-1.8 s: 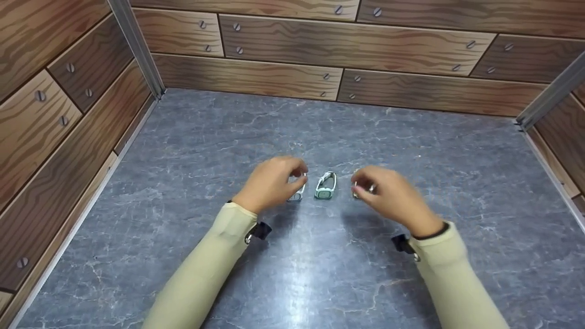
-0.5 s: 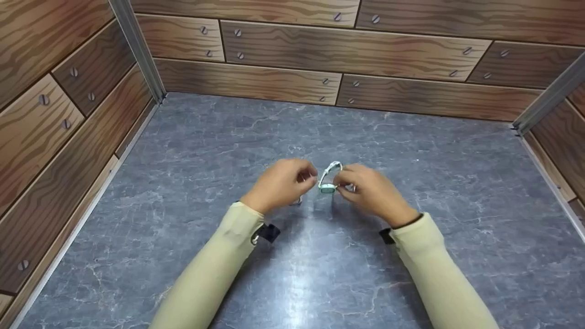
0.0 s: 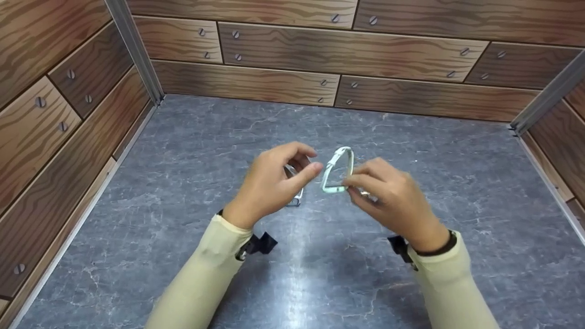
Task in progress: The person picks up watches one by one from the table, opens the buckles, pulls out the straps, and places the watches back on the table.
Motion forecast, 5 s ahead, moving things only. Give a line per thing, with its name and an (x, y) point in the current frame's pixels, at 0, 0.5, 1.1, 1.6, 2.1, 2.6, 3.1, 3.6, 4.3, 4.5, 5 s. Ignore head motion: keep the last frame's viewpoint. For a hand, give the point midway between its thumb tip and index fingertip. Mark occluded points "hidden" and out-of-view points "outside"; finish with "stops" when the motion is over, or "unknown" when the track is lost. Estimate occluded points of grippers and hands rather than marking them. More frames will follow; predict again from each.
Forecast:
mint green wristwatch: (336, 174) (331, 178) (340, 192) (339, 194) (336, 194) (336, 192) (338, 190) (339, 191) (337, 180) (337, 184) (331, 198)
left hand: (328, 168) (334, 180) (338, 197) (344, 199) (342, 198) (341, 196) (340, 194) (341, 195) (329, 185) (330, 187) (348, 200)

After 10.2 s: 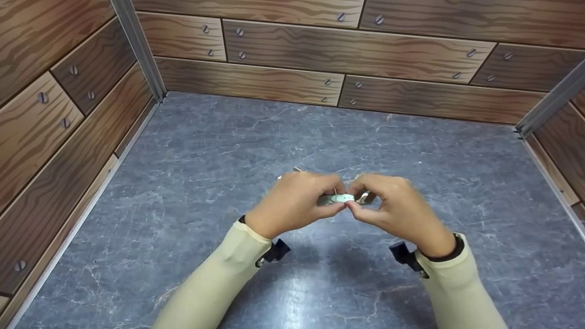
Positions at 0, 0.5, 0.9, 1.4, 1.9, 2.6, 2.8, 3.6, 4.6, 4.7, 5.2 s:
right hand: (356, 205) (361, 203) (360, 198) (354, 201) (357, 197) (354, 202) (356, 199) (360, 192) (359, 191) (358, 191) (352, 202)

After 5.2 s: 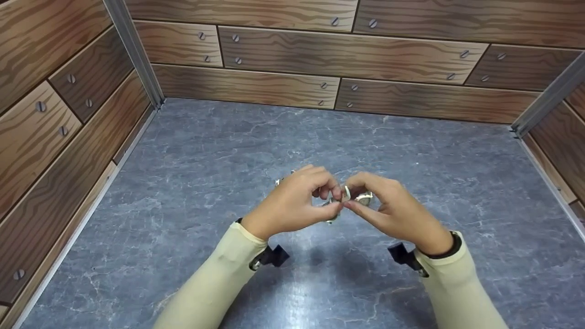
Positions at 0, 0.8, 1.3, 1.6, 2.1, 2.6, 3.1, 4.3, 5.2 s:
left hand: (345, 205) (339, 201) (345, 201) (339, 200) (342, 192) (345, 198) (351, 204) (350, 190) (344, 179)
right hand: (348, 204) (350, 203) (348, 202) (351, 201) (356, 193) (356, 194) (355, 196) (351, 204) (354, 195)

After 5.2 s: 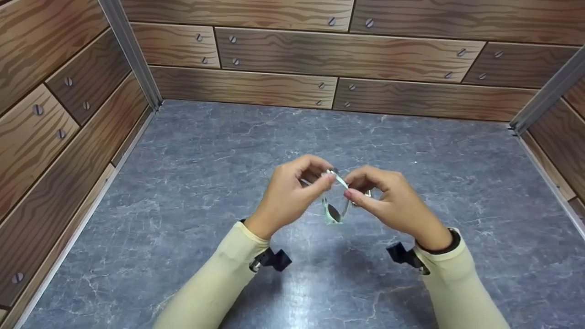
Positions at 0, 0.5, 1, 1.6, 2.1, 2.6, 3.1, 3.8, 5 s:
mint green wristwatch: (335, 201) (334, 208) (331, 215) (322, 202) (325, 193) stops
pale yellow wristwatch: (364, 195) (364, 195) (364, 195) (364, 195) (364, 195) (364, 195) (364, 195) (364, 195) (344, 177)
left hand: (342, 179) (336, 176) (328, 185) (321, 184) (320, 183) (316, 164) (306, 168) (334, 208) (330, 174)
right hand: (351, 194) (357, 184) (353, 179) (338, 181) (338, 181) (357, 168) (381, 188) (378, 201) (360, 195)

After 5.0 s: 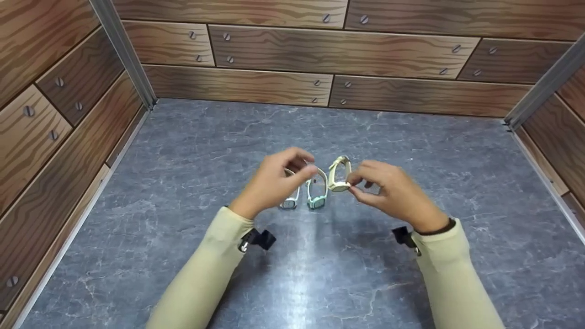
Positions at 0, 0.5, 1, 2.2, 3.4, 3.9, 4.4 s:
pale yellow wristwatch: (339, 175) (328, 181) (324, 189) (329, 194) stops
left hand: (326, 172) (330, 179) (330, 184) (337, 201) stops
right hand: (357, 193) (343, 200) stops

